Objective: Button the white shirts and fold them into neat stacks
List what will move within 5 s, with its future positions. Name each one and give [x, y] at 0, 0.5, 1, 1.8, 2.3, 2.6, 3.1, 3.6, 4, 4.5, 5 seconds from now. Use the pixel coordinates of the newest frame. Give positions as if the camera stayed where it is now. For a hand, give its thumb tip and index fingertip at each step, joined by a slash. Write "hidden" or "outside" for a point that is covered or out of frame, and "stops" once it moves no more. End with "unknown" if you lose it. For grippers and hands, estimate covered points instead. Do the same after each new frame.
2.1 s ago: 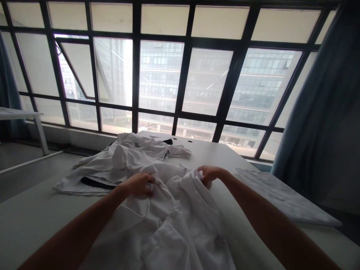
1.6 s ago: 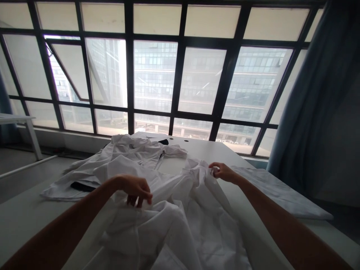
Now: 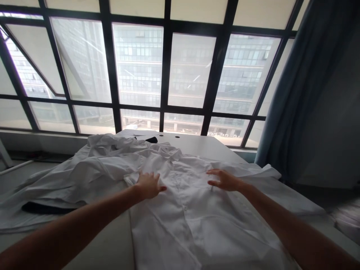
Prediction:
white button-up shirt: [183, 202] [170, 214] [175, 262] [178, 234] [178, 226] [179, 226] [180, 230] [178, 231] [178, 230] [179, 227] [176, 214]
left hand: [166, 187]/[160, 175] [140, 204]/[147, 191] [91, 269]/[94, 256] outside/[147, 253] [172, 204]/[172, 206] [172, 208]/[171, 206] [178, 203]/[170, 208] [179, 202]/[172, 213] [175, 202]/[171, 211] [175, 203]/[174, 192] [171, 181]/[170, 182]
right hand: [209, 182]/[206, 173] [201, 216]/[196, 202] outside outside/[251, 259] [172, 215]/[181, 212] [178, 210]/[178, 208] [178, 203]/[179, 205] [176, 206]/[179, 208] [175, 203]/[178, 208] [179, 198]/[180, 200] [172, 180]/[177, 181]

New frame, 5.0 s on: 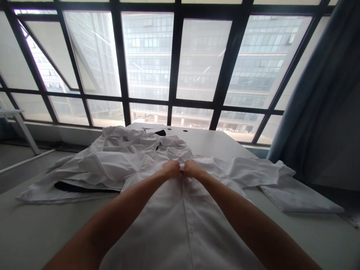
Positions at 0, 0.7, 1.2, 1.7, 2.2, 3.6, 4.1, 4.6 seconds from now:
white button-up shirt: [183, 201] [185, 201] [184, 203] [184, 203] [184, 203] [181, 194] [181, 196] [181, 213]
right hand: [180, 170]/[185, 171] [186, 168]/[186, 172] [184, 169]/[184, 172] [184, 171]/[184, 172] [184, 169]/[185, 173] [191, 165]/[197, 159] [194, 166]/[197, 163] [218, 191]/[218, 188]

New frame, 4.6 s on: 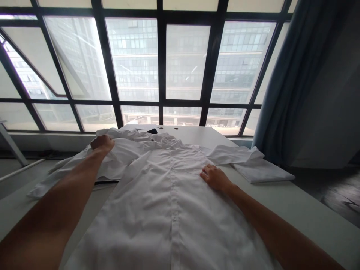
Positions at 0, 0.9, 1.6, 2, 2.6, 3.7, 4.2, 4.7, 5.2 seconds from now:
white button-up shirt: [172, 194] [171, 194] [175, 197] [173, 196] [173, 193] [173, 189] [173, 180] [173, 185] [174, 184]
left hand: [122, 137]/[120, 138] [141, 164]/[133, 160] [174, 163]/[170, 163] [150, 165]/[154, 163] [137, 152]/[138, 152] [156, 148]/[159, 148] [155, 142]/[155, 144] [158, 152]/[157, 146] [157, 158]/[156, 151]
right hand: [202, 174]/[203, 172] [198, 177]/[196, 176] [201, 168]/[200, 176] [198, 182]/[203, 193] [206, 187]/[204, 186] [197, 204]/[205, 203] [201, 195]/[198, 190] [199, 187]/[198, 177] [186, 218]/[178, 188]

